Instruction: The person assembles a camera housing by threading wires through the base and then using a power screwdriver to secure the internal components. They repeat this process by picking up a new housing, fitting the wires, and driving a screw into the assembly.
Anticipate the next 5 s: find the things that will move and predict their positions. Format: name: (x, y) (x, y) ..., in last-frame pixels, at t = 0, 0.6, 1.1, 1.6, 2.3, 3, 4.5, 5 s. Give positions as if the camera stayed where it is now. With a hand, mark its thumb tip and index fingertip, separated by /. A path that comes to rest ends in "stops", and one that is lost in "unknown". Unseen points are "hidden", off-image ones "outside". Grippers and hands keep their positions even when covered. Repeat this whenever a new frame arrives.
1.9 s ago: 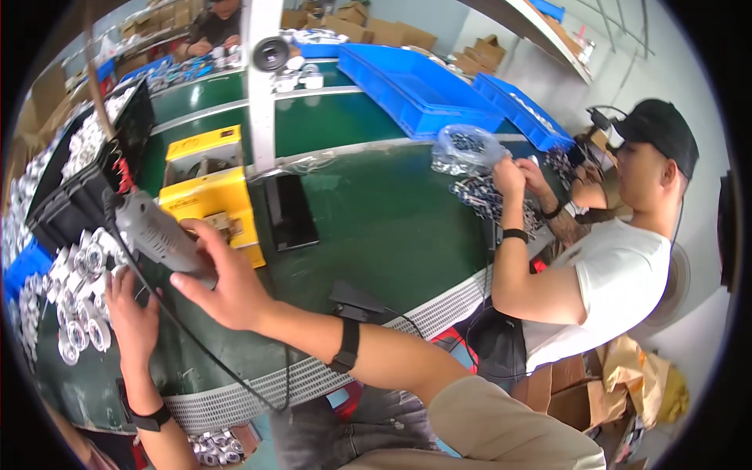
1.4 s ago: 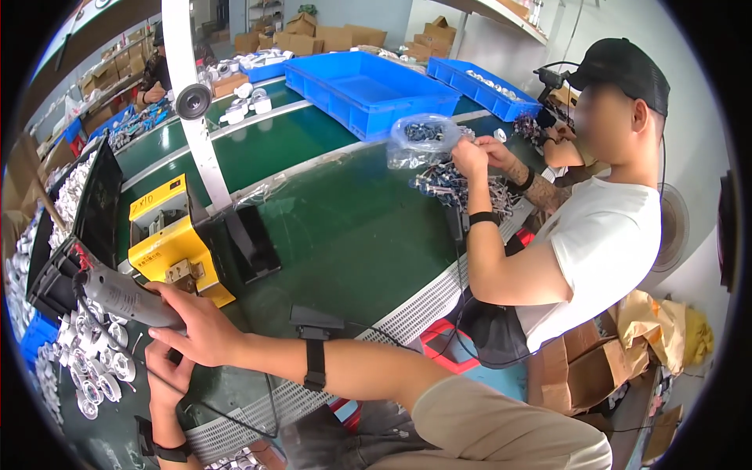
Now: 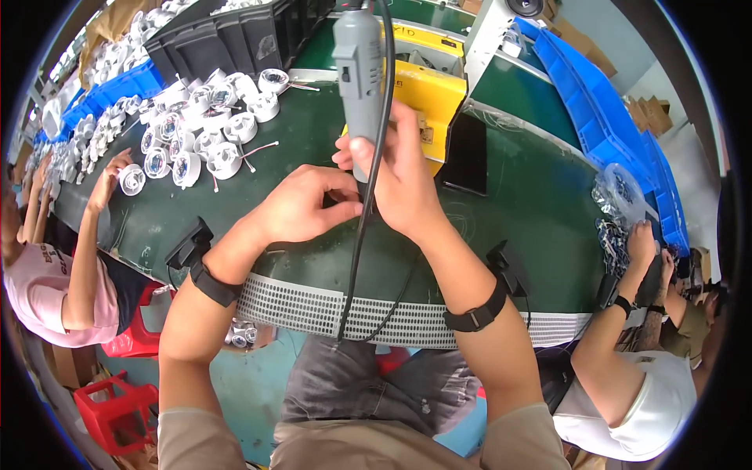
gray electric screwdriver: (361, 94) (427, 83) (377, 88) (385, 97) (347, 95) (366, 79) stops
white round camera housing with wires: hidden hidden hidden hidden (570, 187) (544, 184) (378, 219) (379, 216)
left hand: (358, 210)/(358, 202) (365, 208)/(364, 202) (362, 205)/(359, 192) (358, 218)/(361, 206) (349, 222)/(348, 207) (361, 254)/(344, 245) (366, 206)/(402, 193) (371, 199)/(402, 182)
right hand: (358, 141)/(376, 103) (398, 131)/(424, 81) (389, 133)/(384, 99) (388, 136)/(381, 103) (347, 151)/(370, 106) (534, 185)/(563, 174) (428, 223)/(419, 223) (401, 240)/(410, 242)

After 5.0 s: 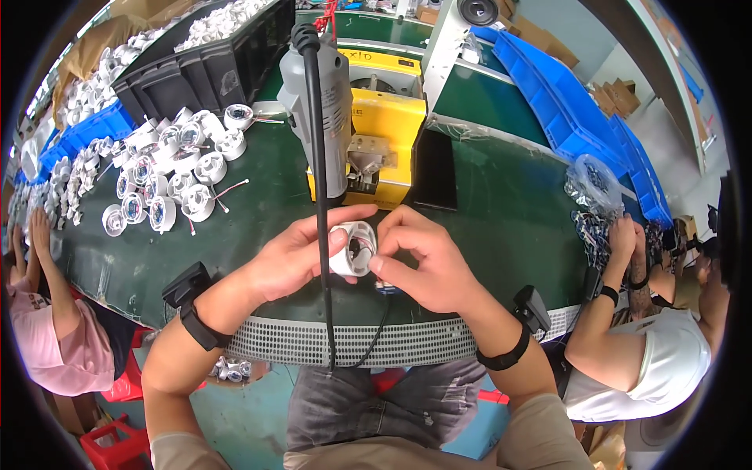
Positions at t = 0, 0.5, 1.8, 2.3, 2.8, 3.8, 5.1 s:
gray electric screwdriver: (322, 120) (322, 120) (322, 120) (347, 118) (444, 73) (453, 72) (433, 127)
white round camera housing with wires: (351, 248) (359, 243) (371, 237) (356, 241) (358, 234) (358, 235) (343, 224)
left hand: (342, 233)/(371, 210) (347, 239)/(369, 221) (373, 253)/(377, 201) (363, 237)/(373, 220) (358, 229)/(368, 214) (356, 229)/(366, 214) (342, 217)/(358, 207)
right hand: (376, 267)/(385, 268) (380, 255)/(384, 236) (381, 241)/(386, 215) (325, 164)/(364, 110) (417, 65)/(435, 44) (412, 68)/(428, 55) (377, 135)/(393, 101)

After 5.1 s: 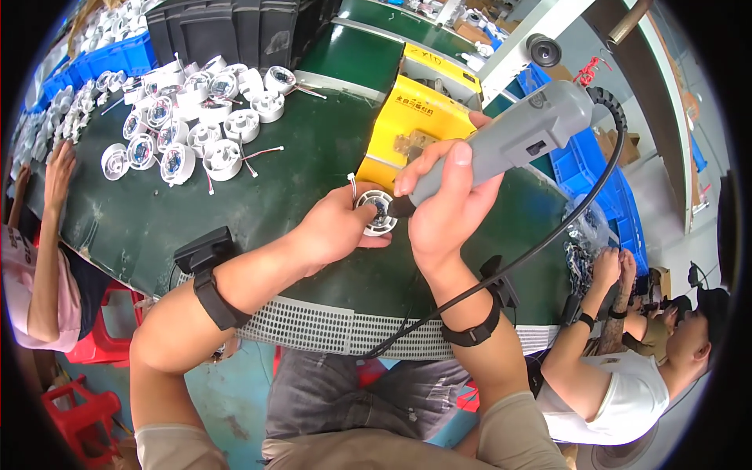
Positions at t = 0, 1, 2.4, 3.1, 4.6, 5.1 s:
gray electric screwdriver: (499, 147) (421, 131) (357, 137) (410, 106) stops
white round camera housing with wires: hidden hidden hidden (547, 203) (381, 229) (406, 243)
left hand: (375, 205)/(387, 198) (204, 141)/(222, 107) (249, 157)/(247, 137) (352, 200)/(360, 188) (399, 267)/(385, 205) (391, 199)/(418, 218)
right hand: (462, 141)/(469, 113) (398, 171)/(450, 135) (341, 188)/(386, 140) (540, 188)/(576, 202) (420, 231)/(400, 220) (430, 243)/(434, 234)

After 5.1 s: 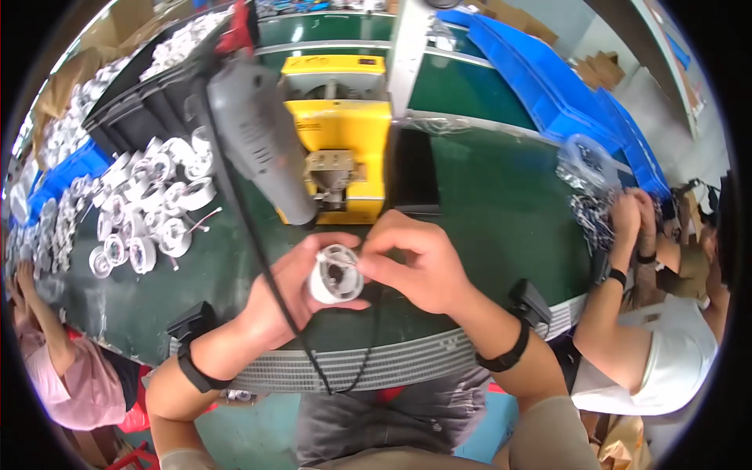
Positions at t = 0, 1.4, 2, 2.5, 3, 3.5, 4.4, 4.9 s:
gray electric screwdriver: (261, 141) (261, 141) (261, 141) (261, 141) (373, 88) (386, 64) (386, 146) (388, 152)
white round camera housing with wires: (336, 275) (321, 260) (333, 272) (338, 271) (331, 265) (329, 259) (320, 254) (319, 254)
left hand: (306, 235)/(352, 240) (298, 235)/(335, 214) (317, 257)/(349, 218) (345, 261)/(358, 239) (332, 253)/(344, 245) (329, 249)/(338, 239) (321, 241)/(337, 237) (321, 238)/(337, 237)
right hand: (359, 269)/(364, 257) (370, 268)/(370, 261) (351, 275)/(349, 256) (356, 252)/(354, 232) (325, 114)/(358, 53) (348, 68)/(354, 50) (336, 184)/(338, 127) (345, 203)/(324, 149)

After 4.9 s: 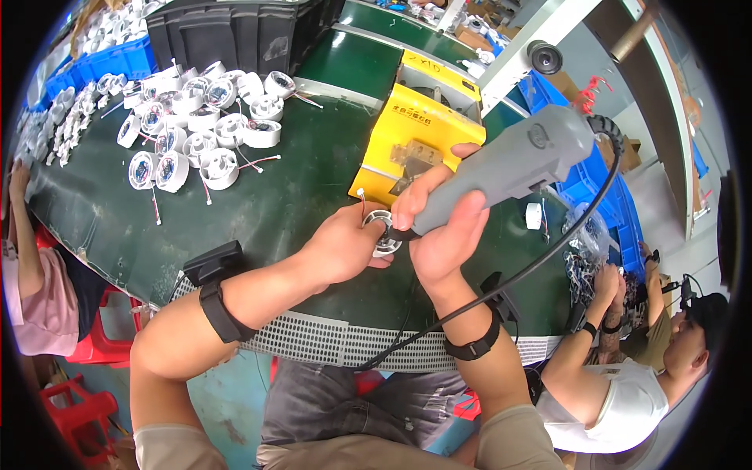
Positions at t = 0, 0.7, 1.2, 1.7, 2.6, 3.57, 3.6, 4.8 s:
gray electric screwdriver: (499, 172) (412, 108) stops
white round camera housing with wires: (381, 233) (261, 133) (251, 173) stops
white round camera housing with wires: (533, 215) (536, 209) (406, 275) (390, 238) (390, 255) (397, 224) (397, 225) (397, 248)
left hand: (384, 220)/(392, 223) (289, 122)/(280, 120) (410, 267)/(425, 256) (403, 273)/(415, 221) (401, 222)/(414, 228) (386, 198)/(406, 191) (389, 201)/(407, 192) (405, 246)/(408, 231)
right hand: (486, 197)/(451, 146) (524, 200)/(546, 206) (384, 311)/(406, 241) (428, 248)/(423, 235) (406, 267)/(416, 270) (424, 254)/(439, 234) (426, 256)/(438, 235) (423, 192)/(452, 158)

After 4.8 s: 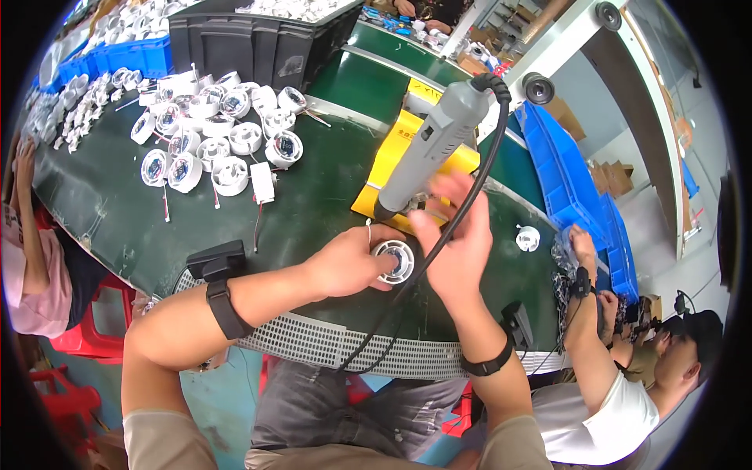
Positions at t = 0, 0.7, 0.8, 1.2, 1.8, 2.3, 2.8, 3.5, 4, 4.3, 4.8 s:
gray electric screwdriver: (431, 147) (518, 143) (517, 141) (512, 166) (485, 186) (485, 189) (417, 147) stops
white round camera housing with wires: (392, 261) (383, 249) (383, 248) (382, 247) (383, 246) (381, 249) hidden hidden hidden hidden hidden
white round camera housing with wires: (528, 239) (528, 239) (528, 239) (528, 239) (528, 239) (528, 239) (480, 261) (407, 291) (394, 267) (388, 254) (395, 265)
left hand: (400, 259)/(403, 246) (385, 245)/(390, 239) (386, 245)/(390, 240) (382, 244)/(388, 238) (383, 241)/(390, 237) (381, 240)/(389, 237) (286, 141)/(268, 97) (416, 278)/(427, 263) (401, 263)/(418, 242) (383, 221)/(414, 229) (395, 241)/(415, 236)
right hand: (420, 208)/(447, 179) (485, 131)/(498, 112) (482, 131)/(495, 113) (484, 157)/(493, 139) (456, 186)/(464, 159) (447, 197)/(448, 167) (526, 221)/(553, 215) (428, 306)/(452, 261) (434, 267)/(427, 263) (420, 269)/(419, 270) (413, 263)/(420, 256)

